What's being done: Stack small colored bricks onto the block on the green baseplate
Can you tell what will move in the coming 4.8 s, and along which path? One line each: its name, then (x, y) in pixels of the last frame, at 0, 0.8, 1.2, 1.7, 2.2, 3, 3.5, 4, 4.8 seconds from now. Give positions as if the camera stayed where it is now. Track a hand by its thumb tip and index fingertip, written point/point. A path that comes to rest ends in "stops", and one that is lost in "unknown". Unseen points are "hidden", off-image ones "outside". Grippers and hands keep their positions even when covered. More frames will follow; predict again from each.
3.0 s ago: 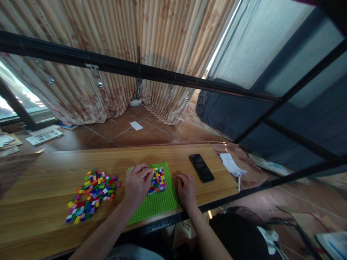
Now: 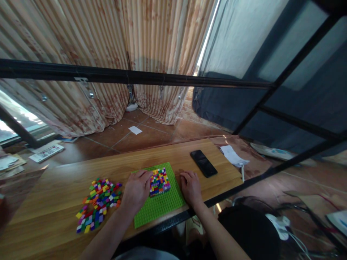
small purple brick: (120, 189) (120, 189) (120, 189) (120, 189) (120, 189) (120, 189) (120, 189) (121, 183) (129, 185)
left hand: (150, 177)/(154, 175) (154, 174)/(155, 176) (153, 173)/(153, 170) (154, 173)/(154, 170) (155, 173)/(156, 171) (122, 182)/(127, 175) (119, 186)/(122, 188) (122, 184)/(127, 184) (130, 185)/(132, 186)

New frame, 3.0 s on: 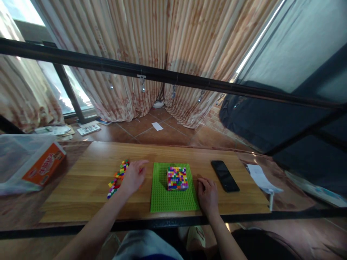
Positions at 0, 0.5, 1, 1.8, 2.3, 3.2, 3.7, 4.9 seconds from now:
small purple brick: hidden (144, 169) (148, 169) (154, 172) (171, 171) (173, 170) stops
left hand: (147, 168)/(151, 164) (143, 171)/(144, 173) (146, 170)/(149, 172) (153, 173)/(154, 174) (170, 172)/(171, 173) (173, 171)/(173, 171) (172, 170)/(172, 169) (175, 170)/(176, 167)

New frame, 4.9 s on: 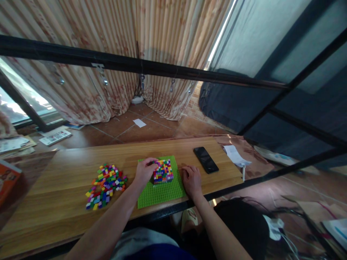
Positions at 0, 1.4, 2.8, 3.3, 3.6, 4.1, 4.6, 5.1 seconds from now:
left hand: (158, 165)/(159, 161) (125, 181)/(127, 179) (154, 164)/(156, 165) (157, 164)/(158, 161) (157, 164)/(158, 162) (149, 172)/(149, 166) (156, 183)/(155, 173) (122, 190)/(126, 188)

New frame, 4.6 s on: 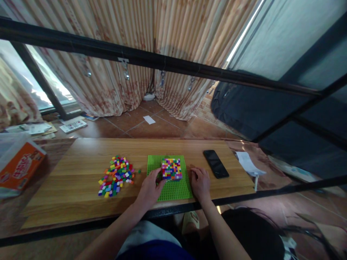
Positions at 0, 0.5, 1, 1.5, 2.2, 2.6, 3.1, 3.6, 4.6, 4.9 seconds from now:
left hand: (164, 180)/(164, 170) (131, 182)/(135, 181) (134, 180)/(136, 181) (137, 180)/(137, 177) (114, 173)/(118, 170) (117, 174)/(117, 174) (127, 174)/(127, 175) (137, 174)/(138, 176) (161, 165)/(162, 166) (163, 164)/(164, 164)

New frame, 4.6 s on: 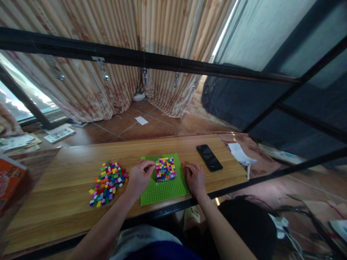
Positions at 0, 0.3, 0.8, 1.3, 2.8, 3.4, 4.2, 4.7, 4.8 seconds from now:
left hand: (154, 166)/(156, 167) (156, 164)/(157, 165) (159, 165)/(157, 159) (159, 165)/(159, 160) (135, 181)/(136, 184) (154, 168)/(155, 167) (160, 163)/(160, 163) stops

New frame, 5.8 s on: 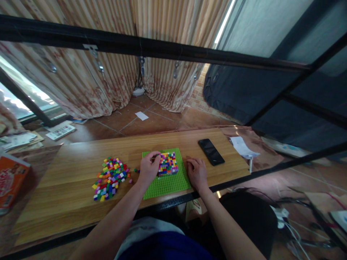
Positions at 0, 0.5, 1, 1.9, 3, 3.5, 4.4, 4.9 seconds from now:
small green brick: (136, 170) (135, 170) (135, 170) (159, 160) (156, 155) (159, 155) hidden hidden
left hand: (160, 156)/(162, 154) (136, 167)/(140, 160) (135, 170)/(137, 171) (159, 161)/(160, 161) (158, 158)/(156, 156) (160, 157)/(160, 153) (142, 158)/(144, 155) (140, 172)/(144, 171)

